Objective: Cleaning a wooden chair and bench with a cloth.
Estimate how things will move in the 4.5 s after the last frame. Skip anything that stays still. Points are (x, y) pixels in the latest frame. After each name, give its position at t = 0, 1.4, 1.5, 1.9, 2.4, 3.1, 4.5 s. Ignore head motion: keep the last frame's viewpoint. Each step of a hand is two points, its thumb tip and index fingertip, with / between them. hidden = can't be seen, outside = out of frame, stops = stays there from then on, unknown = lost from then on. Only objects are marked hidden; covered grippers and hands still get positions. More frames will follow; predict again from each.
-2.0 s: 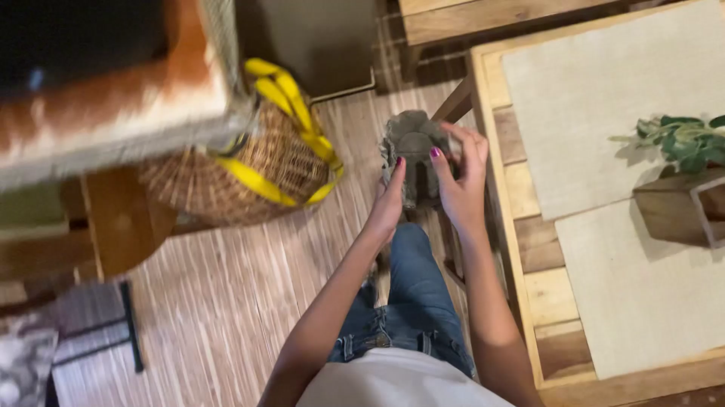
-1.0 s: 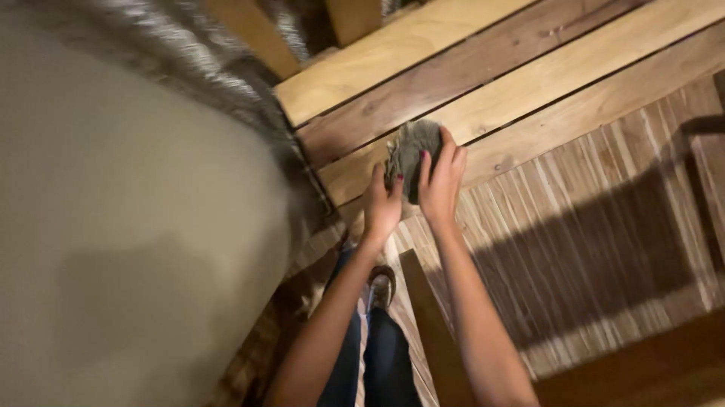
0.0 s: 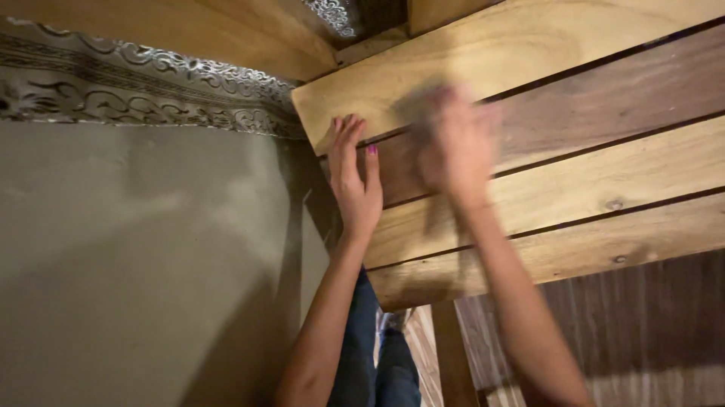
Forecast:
grey-green cleaning cloth: (444, 130) (614, 173) (600, 173) (399, 226) (504, 228) (584, 207) outside
left hand: (369, 148)/(363, 122) (453, 164)/(454, 134) (450, 171)/(452, 145) (378, 232)/(371, 209) (423, 244)/(420, 219) (492, 257)/(496, 223) (643, 1)/outside
right hand: (441, 143)/(440, 98) (583, 174)/(640, 147) (570, 171)/(630, 153) (385, 241)/(385, 213) (486, 231)/(525, 214) (565, 216)/(607, 190) outside

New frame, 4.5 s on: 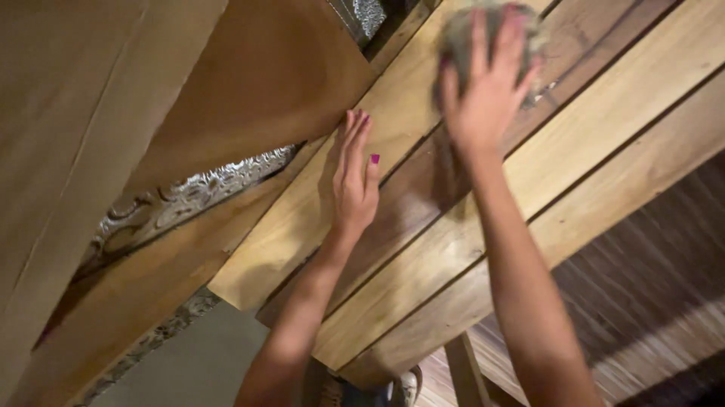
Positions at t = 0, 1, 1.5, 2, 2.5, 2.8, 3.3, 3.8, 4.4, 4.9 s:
grey-green cleaning cloth: (485, 51) (485, 219) (614, 159) (510, 257) outside outside hidden outside outside (662, 71)
left hand: (372, 154)/(367, 119) (488, 221)/(493, 182) (509, 226)/(520, 191) (513, 283)/(511, 243) outside outside unknown
right hand: (448, 65)/(482, 12) (448, 233)/(475, 211) (573, 159)/(627, 138) (496, 257)/(510, 238) outside outside unknown

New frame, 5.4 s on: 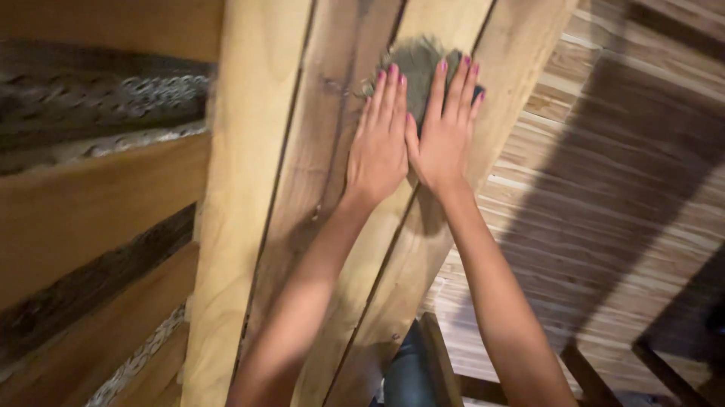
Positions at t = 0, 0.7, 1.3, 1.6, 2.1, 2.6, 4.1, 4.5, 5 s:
grey-green cleaning cloth: (421, 85) (326, 179) (346, 33) (277, 165) (276, 84) (351, 96) (503, 6) outside (469, 85)
left hand: (408, 119)/(399, 76) (328, 212)/(308, 182) (348, 79)/(324, 36) (289, 200)/(261, 170) (282, 122)/(252, 85) (353, 137)/(336, 96) (475, 54)/outside (482, 35)/outside (451, 124)/(450, 77)
right hand: (407, 113)/(448, 62) (337, 200)/(340, 157) (358, 63)/(370, 2) (296, 186)/(280, 144) (293, 101)/(282, 50) (366, 126)/(371, 75) (489, 32)/outside (490, 18)/outside (455, 108)/(504, 64)

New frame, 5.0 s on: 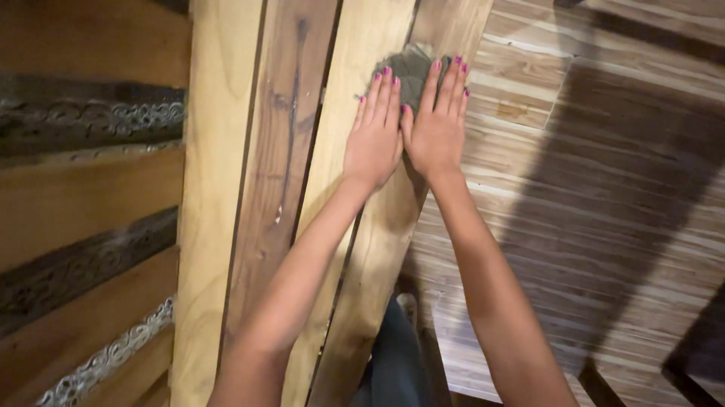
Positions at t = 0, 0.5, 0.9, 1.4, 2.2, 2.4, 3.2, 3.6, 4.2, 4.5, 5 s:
grey-green cleaning cloth: (412, 85) (405, 75) outside outside (319, 42) (315, 9) outside outside outside outside outside
left hand: (400, 122)/(392, 78) (397, 116)/(385, 68) outside outside (320, 80)/(293, 36) (313, 48)/(283, 3) outside outside (277, 8)/outside outside outside
right hand: (405, 107)/(442, 63) (396, 94)/(431, 43) outside outside (319, 62)/(327, 2) (316, 36)/outside outside outside outside outside outside

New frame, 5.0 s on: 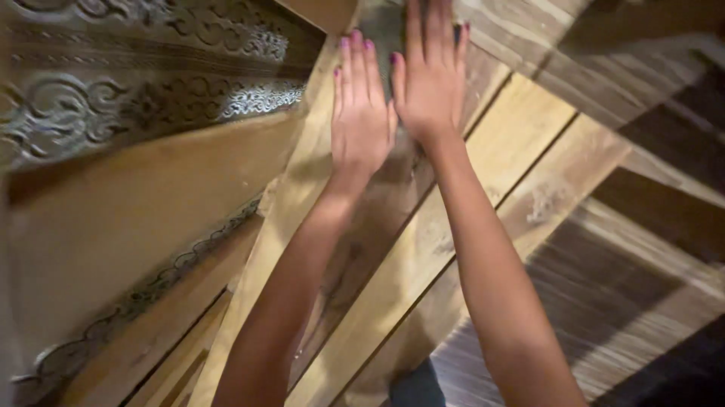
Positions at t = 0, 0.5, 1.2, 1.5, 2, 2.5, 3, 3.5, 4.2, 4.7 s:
grey-green cleaning cloth: (389, 40) (436, 193) (474, 236) (558, 144) (550, 156) (457, 343) outside outside hidden hidden
left hand: (395, 100)/(362, 41) (425, 229)/(413, 189) (453, 263)/(460, 227) (525, 183)/(548, 131) (532, 187)/(544, 142) (438, 351)/(456, 332) outside outside unknown
right hand: (396, 56)/outside (432, 200)/(464, 169) (468, 238)/(511, 217) (548, 153)/(605, 124) (530, 169)/(571, 148) (452, 345)/(482, 330) outside outside unknown

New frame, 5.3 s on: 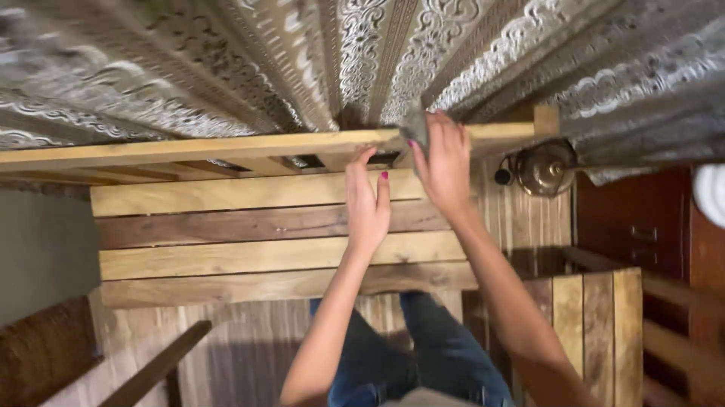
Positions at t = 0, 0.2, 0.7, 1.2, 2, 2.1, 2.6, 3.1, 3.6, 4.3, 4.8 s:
grey-green cleaning cloth: (424, 131) (414, 130) (498, 133) (435, 128) (521, 128) (510, 127) (362, 140) (247, 146) (322, 135) (133, 145) outside
left hand: (381, 176)/(372, 148) (396, 149)/(385, 125) (421, 131)/(413, 115) (421, 121)/(402, 99) (466, 133)/(463, 109) (450, 144)/(446, 119) (310, 167)/(300, 143) (182, 167)/(157, 141) (215, 165)/(201, 140) (80, 170)/(52, 150) outside
right hand: (411, 139)/(429, 113) (392, 142)/(402, 121) (470, 152)/(495, 123) (417, 147)/(411, 121) (498, 146)/(507, 115) (485, 146)/(499, 114) (341, 158)/(345, 124) (236, 167)/(232, 131) (306, 155)/(310, 123) (118, 156)/(111, 135) outside

